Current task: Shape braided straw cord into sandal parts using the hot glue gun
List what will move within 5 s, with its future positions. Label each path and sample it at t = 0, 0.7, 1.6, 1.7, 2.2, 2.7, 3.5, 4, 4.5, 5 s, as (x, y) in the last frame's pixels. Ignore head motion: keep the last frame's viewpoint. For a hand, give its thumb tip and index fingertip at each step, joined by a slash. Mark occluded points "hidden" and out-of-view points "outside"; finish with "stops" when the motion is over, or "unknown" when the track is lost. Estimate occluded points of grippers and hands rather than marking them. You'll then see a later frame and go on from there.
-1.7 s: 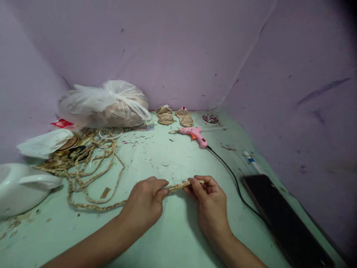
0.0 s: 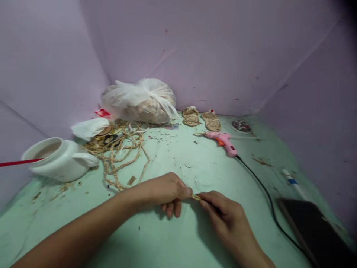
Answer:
braided straw cord: (195, 197) (188, 195) (197, 204) (199, 202) (210, 187) (212, 186) (210, 200) (204, 195) (206, 197) (203, 189)
left hand: (194, 191)/(183, 207) (171, 185)/(165, 189) (196, 201)/(196, 213) (195, 202)/(194, 215) (185, 185)/(187, 190) (194, 186)/(196, 193) (188, 184)/(189, 192) (185, 180)/(195, 180) (176, 181)/(201, 179) (178, 179)/(189, 183)
right hand: (202, 203)/(194, 198) (208, 206)/(205, 215) (202, 204)/(197, 213) (204, 201)/(198, 210) (255, 180)/(251, 180) (234, 183)/(228, 182) (230, 195)/(224, 196) (220, 197)/(218, 204) (217, 196)/(215, 203) (219, 206)/(213, 185)

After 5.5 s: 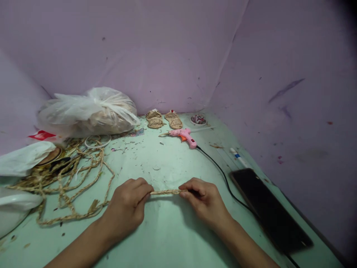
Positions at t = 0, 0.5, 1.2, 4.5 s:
braided straw cord: (166, 192) (160, 201) (161, 202) (164, 206)
black-handled scissors: (61, 163) (61, 163) (61, 163) (133, 163)
left hand: (148, 192)/(155, 196) (152, 200)/(156, 208) (156, 205)/(161, 202) (130, 171)/(133, 157)
right hand: (181, 192)/(178, 193) (167, 205)/(160, 197) (171, 202)/(165, 202) (186, 177)/(185, 181)

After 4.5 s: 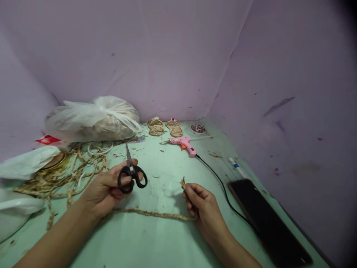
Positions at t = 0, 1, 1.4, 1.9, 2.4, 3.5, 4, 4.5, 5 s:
braided straw cord: (159, 215) (165, 212) (150, 190) (148, 187) (148, 201) (130, 212) (142, 205) (135, 212) (133, 217)
black-handled scissors: (132, 171) (148, 198) (142, 187) (143, 186) (141, 185) (127, 175) (139, 184) (131, 176) (126, 172)
left hand: (128, 179)/(132, 165) (150, 208)/(150, 206) (136, 199)/(141, 196) (135, 202)/(144, 196) (139, 198)/(142, 198) (129, 183)/(134, 177) (128, 198)/(139, 193) (126, 187)/(133, 181) (136, 177)/(131, 167)
right hand: (182, 186)/(181, 190) (168, 175)/(166, 174) (144, 169)/(146, 171) (141, 173)/(142, 176) (142, 172)/(145, 174) (144, 169)/(145, 175) (146, 175)/(143, 177) (147, 167)/(148, 170) (140, 178)/(141, 177)

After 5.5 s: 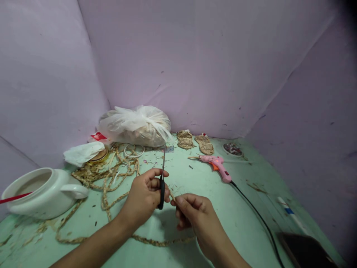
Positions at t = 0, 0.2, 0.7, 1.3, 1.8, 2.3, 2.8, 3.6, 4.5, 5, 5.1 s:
braided straw cord: (163, 243) (163, 244) (176, 237) (182, 235) (182, 237) (157, 240) (151, 241) (204, 249) (202, 232) (203, 236) (200, 226)
black-handled scissors: (162, 183) (154, 175) (168, 192) (176, 200) (175, 200) (133, 160) (124, 161) (111, 164) stops
left hand: (173, 190)/(167, 175) (167, 177)/(159, 167) (173, 203)/(174, 197) (180, 220)/(189, 215) (174, 218)/(182, 218) (127, 169)/(128, 168) (114, 168)/(114, 164) (199, 250)/(197, 254) (203, 239)/(192, 251) (207, 249)/(197, 256) (201, 242)/(192, 250)
right hand: (174, 195)/(172, 207) (179, 190)/(178, 201) (188, 182)/(189, 191) (187, 184)/(187, 193) (185, 186)/(185, 195) (185, 185)/(183, 192) (186, 189)/(183, 187) (216, 218)/(214, 211) (212, 232)/(203, 225) (210, 233)/(200, 223) (211, 227)/(206, 211)

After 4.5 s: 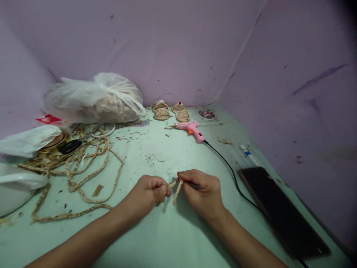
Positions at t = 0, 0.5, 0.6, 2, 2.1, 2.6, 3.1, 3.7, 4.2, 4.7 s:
braided straw cord: (173, 184) (174, 187) (172, 180) (166, 192) (165, 192) (166, 194) (164, 191) (165, 190) (159, 191) (159, 188)
left hand: (174, 188)/(165, 200) (176, 195)/(170, 203) (172, 191)/(166, 200) (148, 193)/(154, 192) (147, 194)/(155, 192) (154, 193)/(153, 194) (147, 190)/(150, 194) (153, 193)/(153, 199) (144, 189)/(149, 195) (146, 182)/(151, 188)
right hand: (183, 182)/(174, 178) (181, 183)/(171, 178) (181, 178)/(177, 167) (179, 192)/(181, 200) (178, 195)/(181, 203) (176, 198)/(180, 202) (173, 192)/(176, 188) (172, 192)/(171, 188) (171, 192)/(166, 189) (171, 191)/(164, 189)

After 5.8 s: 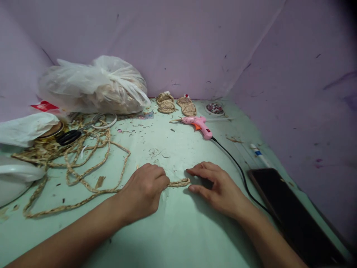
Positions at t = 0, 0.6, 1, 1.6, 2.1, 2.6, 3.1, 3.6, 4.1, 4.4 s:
braided straw cord: (178, 183) (176, 183) (165, 186) (160, 186) (161, 187) (148, 194) (143, 194) (156, 183) (153, 182) (165, 174)
left hand: (160, 185)/(167, 188) (163, 185)/(165, 190) (164, 187)/(166, 190) (144, 185)/(146, 189) (144, 186)/(145, 192) (83, 180)/(86, 185) (91, 195)/(94, 197) (115, 187)/(112, 190) (116, 183)/(104, 185) (115, 179)/(105, 181)
right hand: (189, 186)/(185, 174) (192, 183)/(186, 184) (176, 187)/(169, 187) (174, 186)/(169, 186) (176, 185)/(172, 189) (182, 191)/(178, 191) (182, 193)/(179, 190) (185, 187)/(182, 185) (185, 182)/(184, 188) (211, 158)/(207, 161)

